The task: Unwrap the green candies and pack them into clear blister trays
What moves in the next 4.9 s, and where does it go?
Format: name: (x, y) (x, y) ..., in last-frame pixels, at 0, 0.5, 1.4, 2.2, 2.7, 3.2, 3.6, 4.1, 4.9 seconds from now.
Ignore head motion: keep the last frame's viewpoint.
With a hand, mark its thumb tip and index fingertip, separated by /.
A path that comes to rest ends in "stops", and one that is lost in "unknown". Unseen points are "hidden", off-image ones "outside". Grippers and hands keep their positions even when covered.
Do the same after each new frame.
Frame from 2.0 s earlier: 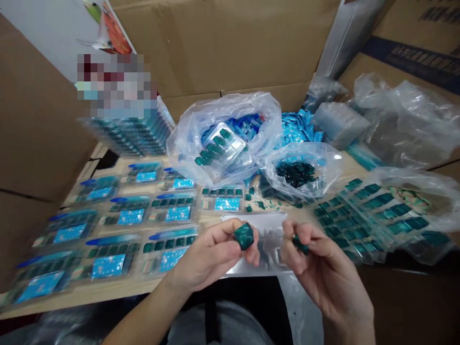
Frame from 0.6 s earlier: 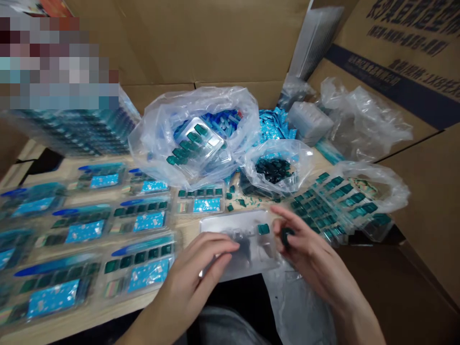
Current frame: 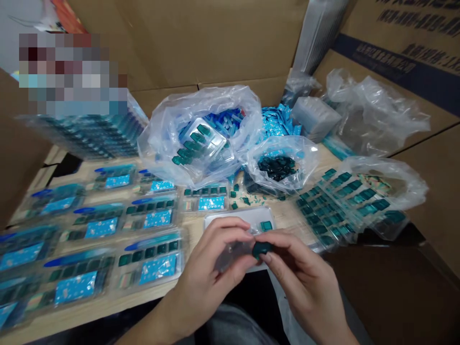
green square candy: (261, 250) (263, 264) (245, 257) (269, 241) (260, 228) (252, 227) stops
left hand: (244, 254)/(253, 242) (247, 270)/(258, 256) (233, 252)/(245, 249) (237, 200)/(258, 193) (247, 223)/(256, 221) (216, 221)/(225, 218) (205, 223)/(216, 221) (199, 230)/(210, 226) (241, 219)/(244, 211)
right hand: (261, 250)/(252, 244) (255, 263)/(240, 243) (245, 270)/(245, 242) (277, 246)/(274, 231) (262, 233)/(258, 223) (249, 225)/(253, 223) (253, 168)/(252, 162) (251, 164)/(252, 159) (243, 214)/(246, 202)

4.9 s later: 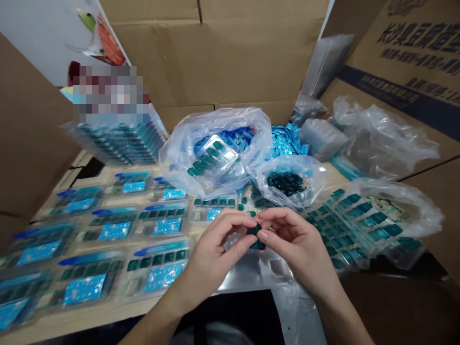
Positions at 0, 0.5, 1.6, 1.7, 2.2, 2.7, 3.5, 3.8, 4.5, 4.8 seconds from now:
green square candy: (254, 231) (244, 246) (251, 244) (247, 243) hidden hidden (248, 244) stops
green square candy: (259, 244) (253, 255) hidden hidden (261, 234) (249, 249) (240, 259) (239, 271) (233, 257) (231, 263)
left hand: (252, 234)/(256, 226) (238, 246)/(252, 240) (247, 208)/(256, 210) (247, 209)/(257, 206) (244, 242)/(256, 231) (245, 246)/(251, 245) (237, 251)/(245, 252) (239, 263)/(249, 260) (233, 255)/(240, 256) (230, 262)/(238, 263)
right hand: (257, 229)/(258, 218) (260, 238)/(256, 236) (250, 243)/(248, 245) (250, 245)/(249, 250) (263, 244)/(256, 211) (253, 246)/(245, 241) (248, 257)/(241, 249) (245, 260)/(236, 264) (252, 263)/(233, 252) (248, 266)/(231, 256)

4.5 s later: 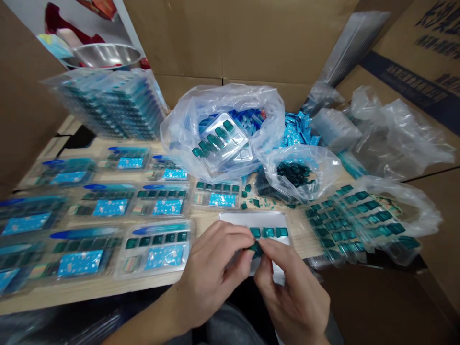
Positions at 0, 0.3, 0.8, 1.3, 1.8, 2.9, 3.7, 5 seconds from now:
green square candy: (256, 249) (255, 255) (245, 256) (243, 232) stops
green square candy: hidden hidden hidden hidden hidden (293, 174) (237, 227) (237, 260)
left hand: (250, 245)/(258, 246) (246, 252)/(256, 253) (234, 249)/(246, 251) (194, 224)/(201, 223) (220, 239)/(229, 238) (242, 225)/(253, 225) (233, 217)/(232, 221) (231, 267)/(237, 256)
right hand: (265, 253)/(251, 242) (262, 256)/(248, 246) (246, 257)/(244, 247) (250, 232)/(243, 232) (252, 229)/(246, 224) (293, 170)/(288, 172) (240, 230)/(230, 220) (248, 259)/(240, 256)

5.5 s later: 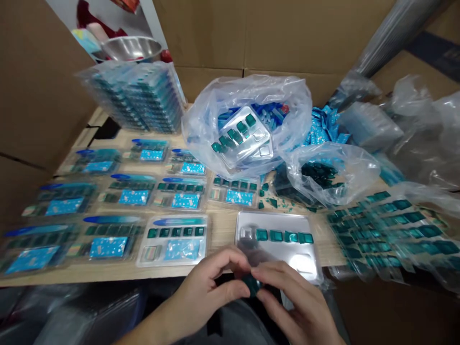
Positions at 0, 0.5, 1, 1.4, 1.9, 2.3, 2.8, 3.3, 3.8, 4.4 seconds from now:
green square candy: (305, 238) (305, 238) (305, 238) (305, 238) (305, 238) (305, 238) (305, 238) (305, 238) (327, 239) (271, 90)
green square candy: (291, 237) (291, 237) (291, 237) (291, 237) (291, 237) (291, 237) (291, 237) (291, 237) (308, 240) (254, 98)
green square candy: (276, 236) (276, 236) (276, 236) (276, 236) (276, 236) (276, 236) (276, 236) (276, 236) (290, 243) (239, 111)
green square candy: (262, 235) (262, 235) (262, 235) (262, 235) (262, 235) (262, 235) (262, 235) (262, 235) (273, 244) (225, 118)
green square candy: (251, 284) (256, 282) (263, 301) (265, 281) (249, 281) (245, 232) (247, 234) (247, 234) (256, 244) (212, 129)
clear blister tray: (277, 248) (277, 248) (277, 248) (277, 248) (277, 248) (277, 248) (277, 248) (276, 248) (290, 256) (247, 128)
left hand: (251, 282)/(248, 273) (246, 278)/(251, 275) (246, 285)/(259, 295) (264, 300)/(263, 285) (238, 272)/(260, 273) (212, 251)/(230, 245) (260, 274)/(256, 284) (256, 269)/(253, 281) (278, 295)/(294, 288) (225, 151)/(247, 131)
right hand: (261, 287)/(248, 274) (260, 276)/(260, 268) (270, 287)/(267, 282) (269, 277)/(266, 268) (257, 284)/(257, 279) (250, 240)/(246, 241) (304, 246)/(305, 228) (324, 270)/(318, 259) (344, 293)/(338, 289) (332, 202)/(328, 187)

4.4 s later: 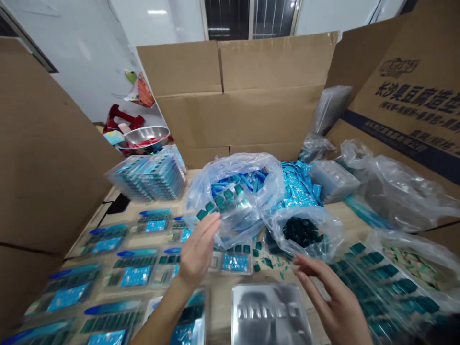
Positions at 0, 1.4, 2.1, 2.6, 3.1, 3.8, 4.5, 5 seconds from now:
stack of clear blister trays: (270, 316) (270, 316) (273, 334) (278, 335) (281, 339) (267, 332) (263, 332) (263, 332)
left hand: (211, 236)/(225, 222) (218, 229)/(219, 215) (245, 328)/(232, 294) (254, 321)/(236, 299) (244, 318)/(236, 282) (305, 248)/(305, 240) (302, 245)/(301, 238) (315, 247)/(315, 237)
right hand: (299, 273)/(292, 258) (279, 237)/(272, 226) (298, 329)/(288, 299) (312, 329)/(296, 295) (310, 343)/(296, 303) (303, 332)/(295, 304) (351, 332)/(329, 306) (310, 220)/(298, 215)

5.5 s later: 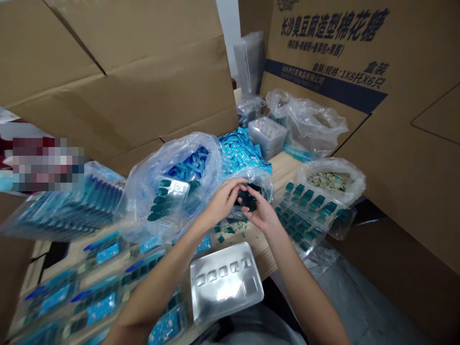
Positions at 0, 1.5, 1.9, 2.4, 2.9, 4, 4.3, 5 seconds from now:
handful of green candies: (248, 198) (224, 264) (268, 255) (276, 258) (268, 260) (259, 253) stops
green square candy: hidden (196, 259) (216, 274) (241, 263) (242, 259) stops
left hand: (240, 187)/(249, 183) (196, 267)/(194, 251) (215, 279)/(221, 265) (242, 266)/(243, 258) (246, 266)/(248, 248) (224, 247)/(227, 251) (234, 241)/(240, 236) (238, 237)/(236, 239)
right hand: (247, 185)/(241, 183) (204, 265)/(206, 261) (259, 244)/(258, 242) (266, 250)/(264, 246) (267, 240)/(253, 241) (250, 244)/(246, 247) (252, 241)/(249, 244) (250, 238)/(244, 245)

